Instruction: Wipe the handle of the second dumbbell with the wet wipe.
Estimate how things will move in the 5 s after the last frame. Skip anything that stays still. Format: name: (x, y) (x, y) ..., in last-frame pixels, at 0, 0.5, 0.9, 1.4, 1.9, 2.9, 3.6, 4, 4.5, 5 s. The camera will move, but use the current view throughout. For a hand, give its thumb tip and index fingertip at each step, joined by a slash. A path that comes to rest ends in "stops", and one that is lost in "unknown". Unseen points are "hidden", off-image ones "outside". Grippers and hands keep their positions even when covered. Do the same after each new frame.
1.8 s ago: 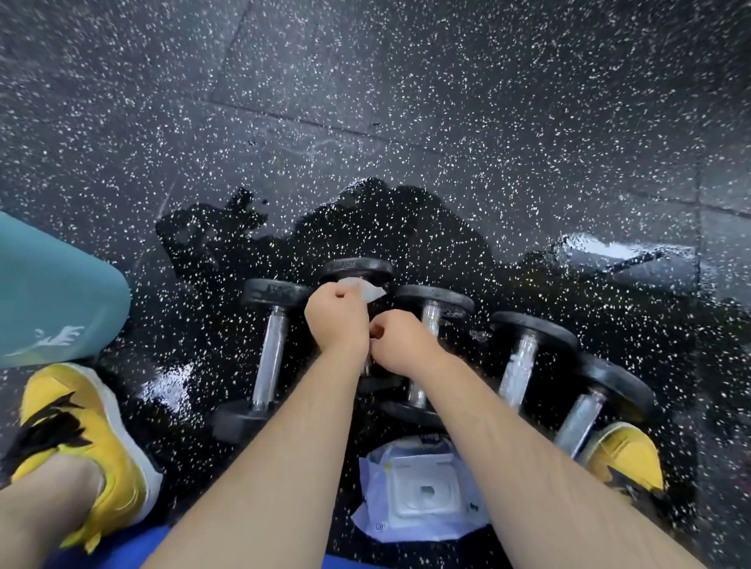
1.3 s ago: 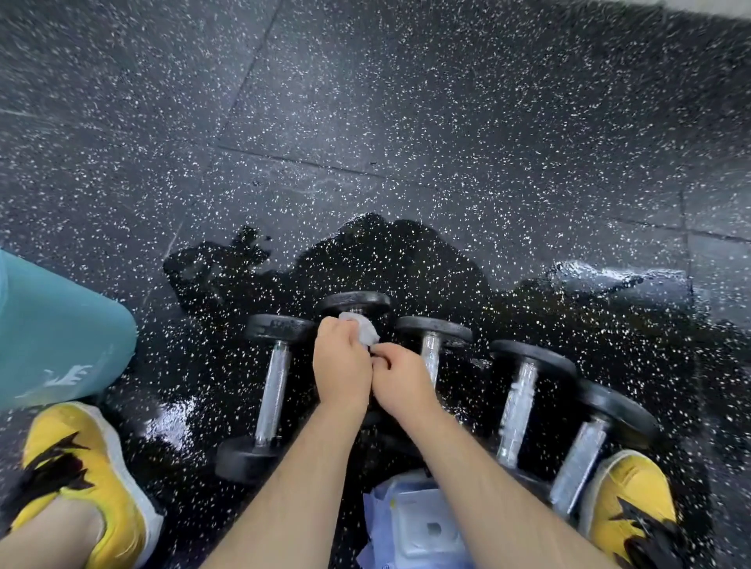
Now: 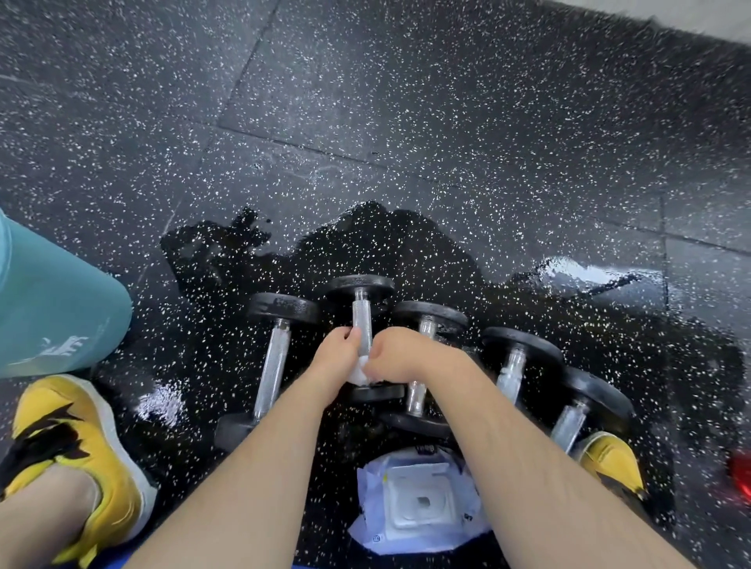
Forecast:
white wet wipe: (360, 371) (370, 331) (343, 318) (355, 303) (351, 301) (342, 319) (321, 323) hidden hidden hidden
left hand: (360, 330)/(366, 340) (346, 327)/(347, 338) (348, 345)/(354, 358) (339, 357)/(346, 355) (334, 342)/(342, 353) (335, 323)/(349, 317) (308, 335)/(334, 324) (302, 330)/(337, 330) (297, 322)/(316, 337) (305, 335)/(315, 338)
right hand: (378, 367)/(390, 372) (383, 330)/(388, 335) (350, 328)/(343, 315) (338, 332)/(330, 313) (353, 337)/(336, 334) (360, 318)/(346, 316) (321, 325)/(306, 318) (312, 338)/(302, 356) (295, 331)/(286, 356) (298, 331)/(290, 355)

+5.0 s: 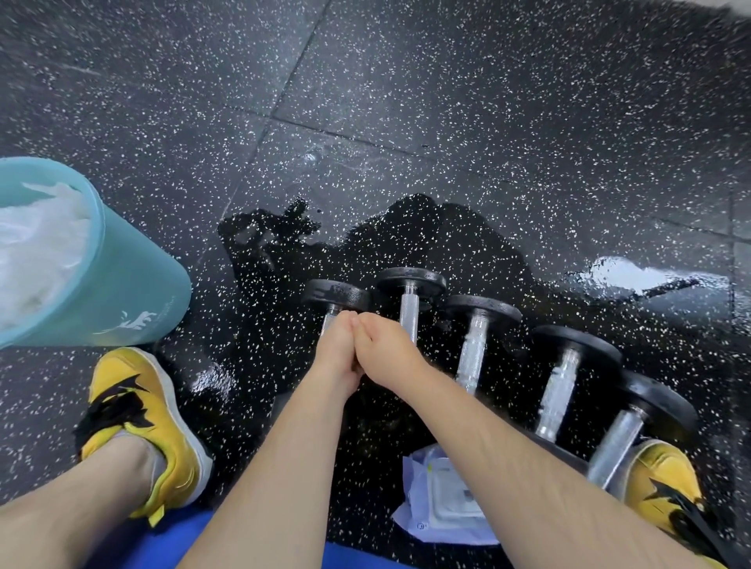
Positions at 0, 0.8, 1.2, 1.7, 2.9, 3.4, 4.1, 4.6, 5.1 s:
white wet wipe: hidden (395, 308) (397, 312) (410, 323) hidden (395, 361) (412, 363) (421, 318) (395, 354)
left hand: (359, 322)/(370, 326) (377, 343)/(382, 325) (377, 339)/(383, 316) (403, 325)/(419, 314) (416, 365)/(380, 355) (383, 368)/(391, 371) (403, 366)/(397, 365) (408, 317)/(403, 329) (385, 331)/(380, 333)
right hand: (355, 318)/(345, 341) (398, 301)/(398, 307) (402, 306)/(399, 316) (413, 341)/(401, 326) (433, 351)/(411, 342) (430, 349)/(414, 340) (436, 353)/(421, 345) (426, 346)/(422, 341) (434, 358)/(421, 352)

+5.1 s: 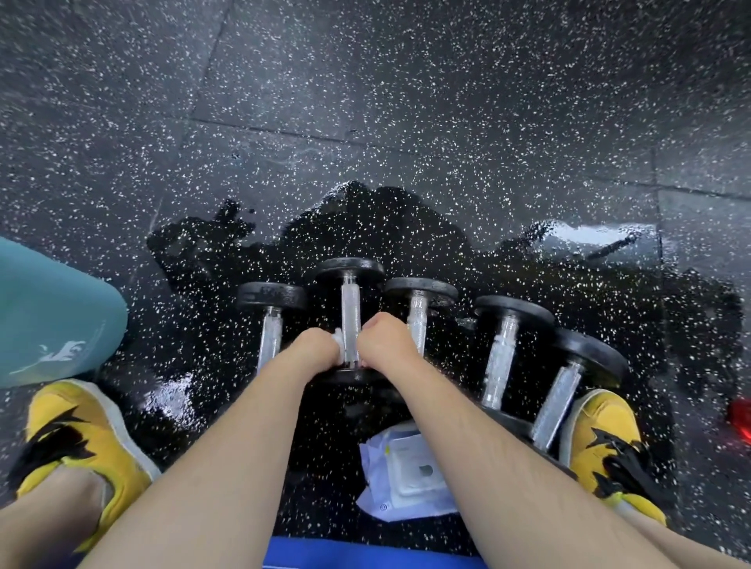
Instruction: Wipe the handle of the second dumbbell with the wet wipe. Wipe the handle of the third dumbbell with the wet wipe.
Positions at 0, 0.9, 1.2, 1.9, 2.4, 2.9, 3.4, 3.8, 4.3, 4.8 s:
white wet wipe: (339, 345) (326, 409) (332, 519) outside (351, 543) (337, 478) (353, 499) (368, 510) (348, 537) (339, 442)
left hand: (327, 324)/(326, 326) (307, 409)/(298, 375) (314, 504)/(300, 444) (324, 566)/outside (349, 524)/(351, 499) (277, 483)/(280, 427) (290, 515)/(284, 466) (291, 529)/(289, 489) (305, 516)/(315, 483) (313, 465)/(305, 444)
right hand: (375, 344)/(364, 340) (384, 444)/(361, 425) (341, 520)/(334, 549) outside (406, 549)/(387, 558) (368, 444)/(365, 468) (381, 470)/(374, 486) (398, 480)/(390, 495) (374, 500)/(365, 516) (381, 442)/(357, 431)

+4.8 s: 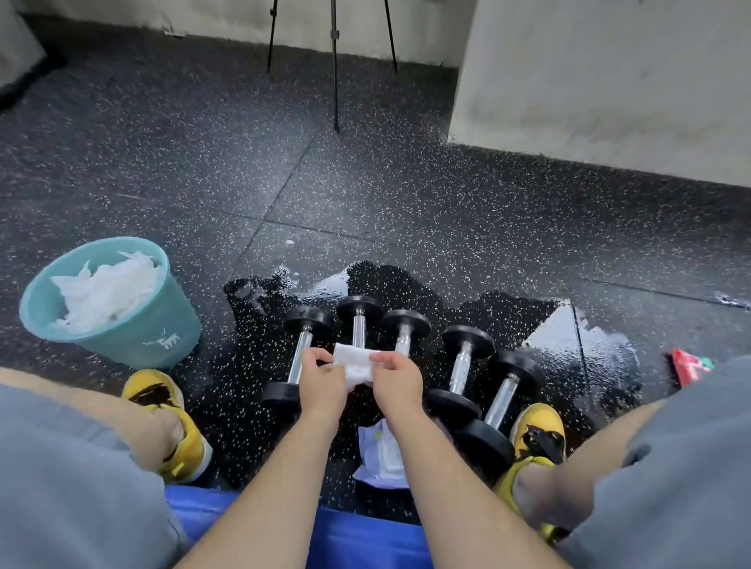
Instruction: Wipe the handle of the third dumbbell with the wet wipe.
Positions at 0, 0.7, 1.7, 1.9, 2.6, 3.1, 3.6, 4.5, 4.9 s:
white wet wipe: (354, 365) (358, 324) (364, 321) (363, 324) (359, 323) (351, 320) hidden hidden hidden
left hand: (338, 378)/(337, 360) (349, 328)/(352, 325) (362, 316)/(357, 326) (363, 319)/(355, 330) (364, 328)/(360, 334) (354, 318)/(349, 330) (356, 321)/(350, 325) (357, 316)/(356, 329) (352, 349)/(351, 357)
right hand: (377, 371)/(365, 360) (363, 329)/(363, 321) (367, 324)/(357, 327) (374, 326)/(365, 332) (375, 327)/(367, 344) (369, 333)/(369, 343) (369, 339)/(364, 348) (372, 334)/(367, 346) (371, 330)/(363, 344)

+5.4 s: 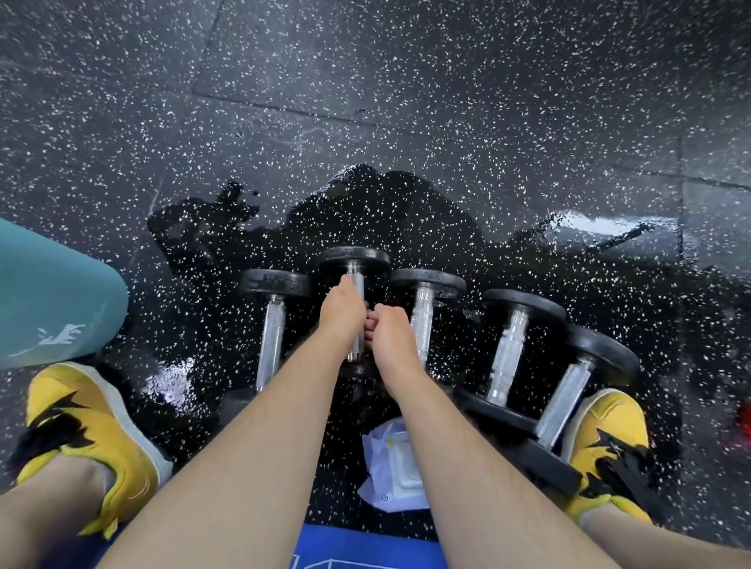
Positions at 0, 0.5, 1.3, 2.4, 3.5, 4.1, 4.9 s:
white wet wipe: hidden (355, 305) (352, 310) (351, 343) (339, 325) (363, 336) (357, 352)
left hand: (343, 278)/(355, 294) (346, 311)/(360, 312) (339, 313)/(347, 313) (329, 350)/(334, 356) (337, 355)/(341, 347) (345, 341)/(364, 331) (333, 340)/(350, 330)
right hand: (374, 309)/(360, 321) (360, 311)/(361, 318) (370, 316)/(359, 310) (358, 334)/(355, 340) (380, 340)/(373, 345) (360, 319)/(354, 315) (378, 350)/(372, 362)

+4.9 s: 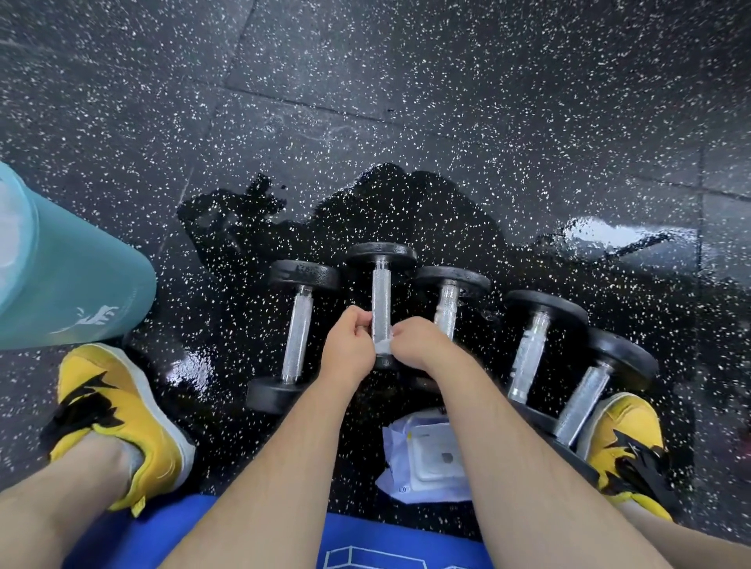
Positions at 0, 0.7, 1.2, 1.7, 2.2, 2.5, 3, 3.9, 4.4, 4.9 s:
white wet wipe: (383, 345) (374, 314) (379, 339) (385, 317) (374, 273) (390, 306) (426, 336) (482, 333) (453, 306) (456, 304)
left hand: (359, 332)/(376, 324) (373, 315)/(375, 328) (350, 339)/(359, 341) (365, 318)/(372, 303) (371, 287)/(375, 278) (385, 297)/(379, 279) (420, 298)/(411, 275) (476, 337)/(489, 336) (439, 314)/(466, 311) (442, 316)/(454, 300)
right hand: (403, 344)/(398, 355) (384, 298)/(394, 306) (400, 340)/(398, 341) (402, 315)/(392, 306) (378, 280)/(378, 299) (406, 292)/(400, 294) (445, 326)/(441, 312) (470, 336)/(470, 321) (464, 306)/(455, 300) (465, 306)/(458, 298)

